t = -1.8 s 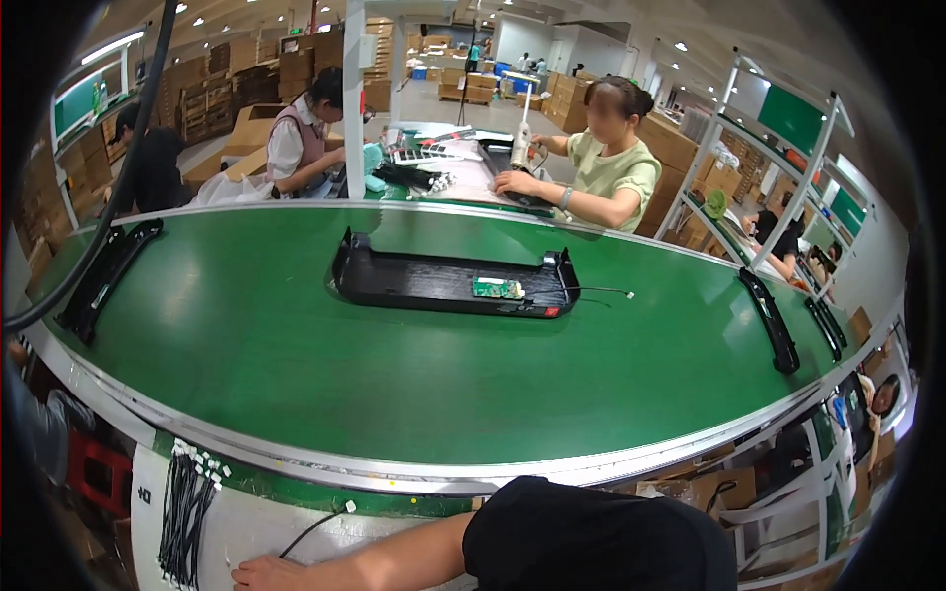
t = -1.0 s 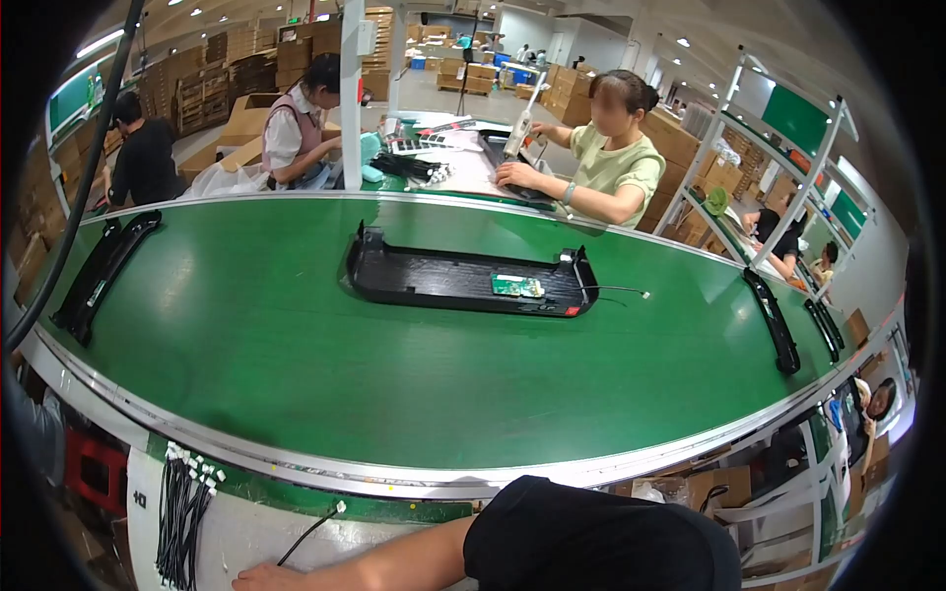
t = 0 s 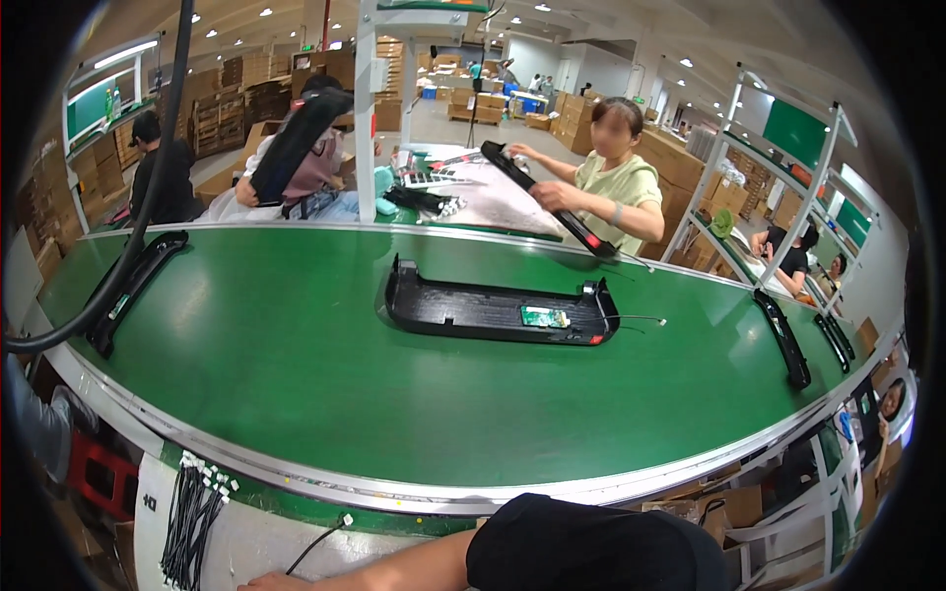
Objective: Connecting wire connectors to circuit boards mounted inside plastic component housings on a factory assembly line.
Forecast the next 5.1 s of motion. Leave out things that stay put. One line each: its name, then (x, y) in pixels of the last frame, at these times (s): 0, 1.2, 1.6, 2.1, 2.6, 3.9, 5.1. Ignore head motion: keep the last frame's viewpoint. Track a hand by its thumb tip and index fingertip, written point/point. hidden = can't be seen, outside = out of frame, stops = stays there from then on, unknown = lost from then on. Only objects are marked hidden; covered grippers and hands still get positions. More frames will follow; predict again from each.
black plastic housing with circuit board: (296, 145) (228, 316) (247, 319) (276, 408) outside outside outside
black cable with white connectors: (310, 548) (223, 354) (250, 364) (291, 443) (402, 578) (446, 415) (395, 385)
right hand: outside (185, 344)/(186, 340) (201, 338)/(213, 331) (276, 443)/(272, 424) outside (403, 330)/(391, 334) (278, 370)/(287, 367)

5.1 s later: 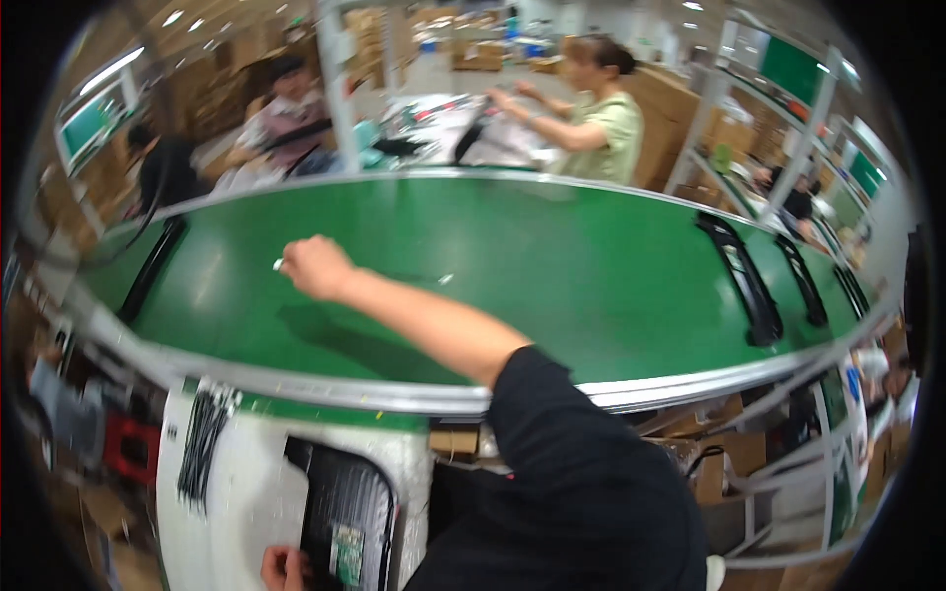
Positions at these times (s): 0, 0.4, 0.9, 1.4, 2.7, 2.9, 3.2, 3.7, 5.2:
black plastic housing with circuit board: (346, 532) (347, 564) (346, 567) (345, 565) (337, 557) (294, 489) (384, 269) (448, 248) (448, 248)
black cable with white connectors: (362, 278) (335, 438) (363, 445) (366, 441) (370, 444) (374, 387) (567, 283) stops
left hand: (297, 551)/(297, 549) (343, 536)/(316, 519) (374, 545)/(340, 520) (373, 542)/(339, 519) (299, 566)/(268, 537) outside/(266, 568) (340, 561)/(370, 539) (420, 485)/(460, 472) (300, 492)/(302, 489)
right hand: (284, 281)/(293, 279) (366, 491)/(363, 484) (382, 501)/(376, 498) (382, 499)/(376, 498) (410, 549)/(399, 540) (376, 481)/(380, 469) (418, 300)/(424, 285) (248, 410)/(245, 405) (330, 496)/(306, 478)

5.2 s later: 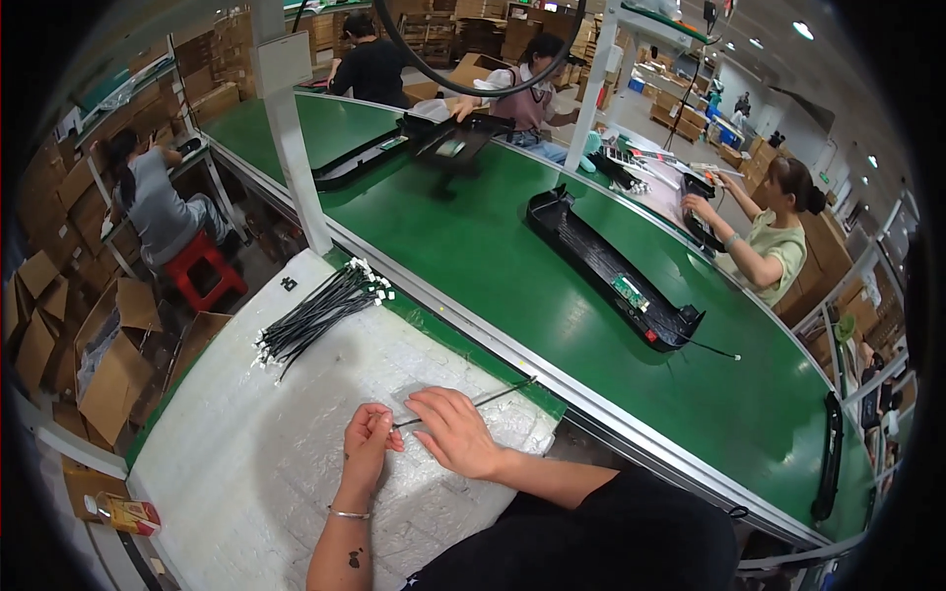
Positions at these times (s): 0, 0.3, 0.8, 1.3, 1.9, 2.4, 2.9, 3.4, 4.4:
black cable with white connectors: (466, 405) (479, 415) (570, 418) (532, 392) (502, 372) (498, 367) (498, 371) (495, 373) (521, 309)
left hand: (388, 414)/(389, 413) (405, 424)/(407, 419) (503, 459)/(526, 460) (492, 478)/(519, 479) (423, 435)/(484, 447) (476, 480)/(525, 491) (504, 536)/(519, 524) (514, 534)/(510, 515) (442, 509)/(491, 494)
right hand: (423, 432)/(414, 405) (432, 432)/(426, 426) (515, 472)/(523, 468) (456, 386)/(469, 395) (438, 361)/(444, 358) (429, 359)/(431, 356) (428, 358)/(439, 358) (429, 370)/(429, 363) (486, 244)/(479, 260)

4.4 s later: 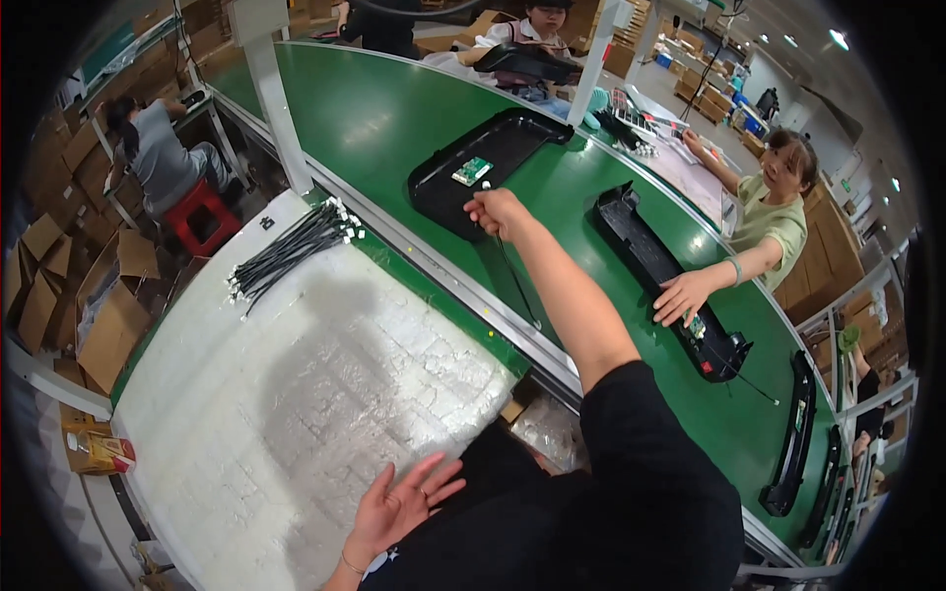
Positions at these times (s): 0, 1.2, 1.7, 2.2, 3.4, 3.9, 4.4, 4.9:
black plastic housing with circuit board: (485, 165) (485, 165) (535, 179) (534, 190) (332, 409) (332, 409) (336, 404) (340, 397)
black cable with white connectors: (508, 263) (553, 243) (517, 193) (536, 208) (440, 357) (449, 354) (471, 340) (475, 335)
left hand: (390, 463)/(445, 455) (237, 400)/(276, 378) (332, 410)/(301, 371) (345, 413)/(317, 376) (389, 412)/(399, 414) (402, 375)/(404, 383) (380, 410)/(374, 346) (378, 416)/(369, 352)
right hand: (477, 192)/(469, 208) (520, 173)/(515, 184) (486, 167)/(486, 174) (490, 175)/(495, 175) (414, 389)/(415, 380) (430, 378)/(424, 372) (439, 373)/(434, 371) (413, 401)/(411, 382)

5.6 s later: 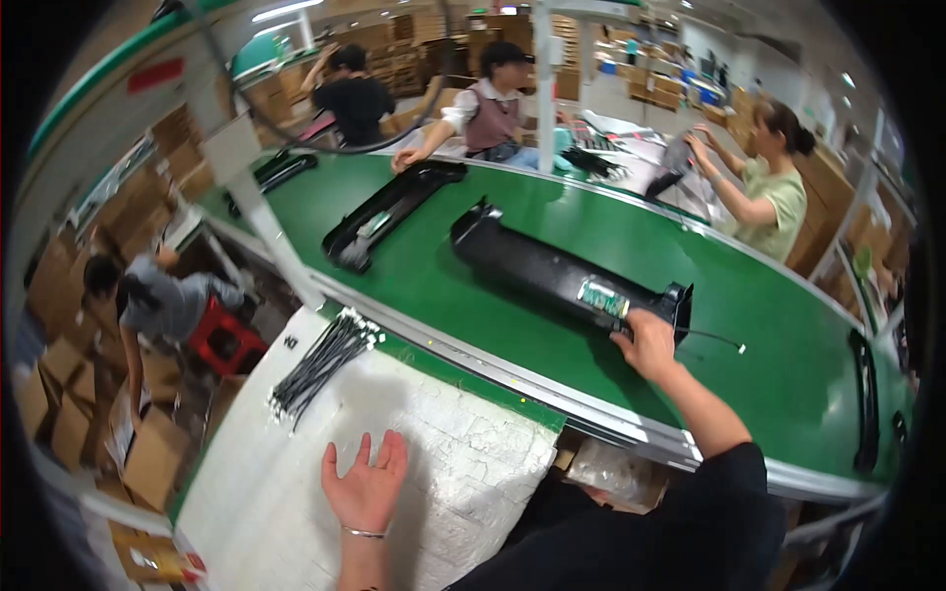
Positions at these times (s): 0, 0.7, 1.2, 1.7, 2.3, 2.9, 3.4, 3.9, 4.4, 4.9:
black plastic housing with circuit board: (569, 278) (636, 260) stops
black plastic housing with circuit board: (392, 211) (392, 211) (438, 199) (460, 256) (400, 499) (408, 540) (421, 524) stops
black cable with white connectors: hidden hidden hidden hidden hidden (314, 379) (303, 429) (340, 371) (417, 369) (464, 391)
left hand: (327, 441)/(367, 432) (249, 421)/(279, 388) (192, 454)/(196, 397) (251, 461)/(268, 415) (417, 579)/(411, 564) outside (313, 482)/(335, 485) (333, 426)/(368, 417) (378, 417)/(390, 405) (428, 438)/(423, 425)
right hand: (619, 338)/(630, 325) (381, 244)/(392, 259) (437, 228)/(441, 225) (515, 295)/(506, 290) (376, 293)/(367, 297) (311, 406)/(304, 403) (338, 416)/(327, 415) (393, 250)/(391, 251) (495, 278)/(487, 278) (457, 430)/(444, 418)

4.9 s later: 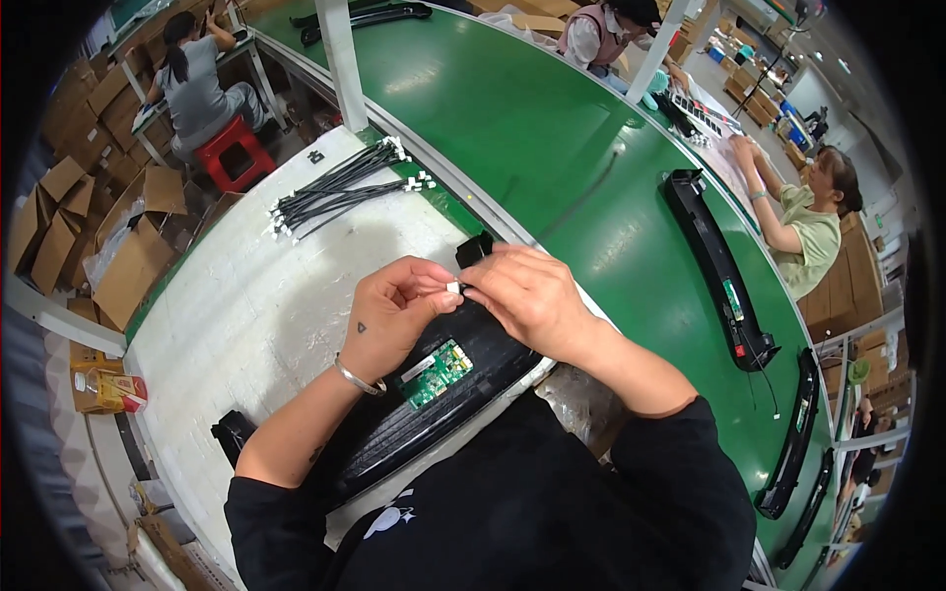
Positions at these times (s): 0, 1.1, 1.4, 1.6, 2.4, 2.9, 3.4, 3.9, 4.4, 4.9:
black plastic housing with circuit board: (399, 392) (396, 366) (392, 380) (394, 377) (412, 378) (474, 192) (579, 146) stops
black cable with white connectors: (547, 232) (496, 269) (520, 275) (521, 275) (462, 288) (590, 203) (666, 192) stops
black cable with white connectors: hidden hidden hidden hidden hidden hidden hidden (343, 186) (326, 157) (520, 128)
left hand: (443, 299)/(442, 282) (443, 379)/(431, 321) (450, 373)/(439, 327) (449, 373)/(441, 326) (416, 373)/(416, 325) (254, 272)/(286, 257) (302, 270)/(336, 255) (291, 262)/(324, 246) (290, 265)/(317, 251) (265, 265)/(284, 253)
right hand: (479, 298)/(472, 279) (481, 337)/(486, 330) (490, 340)/(492, 334) (492, 337)/(493, 332) (476, 417)/(480, 388) (543, 249)/(557, 239) (583, 102)/(571, 104) (313, 193)/(318, 188) (297, 139)/(296, 136) (558, 65)/(554, 65)

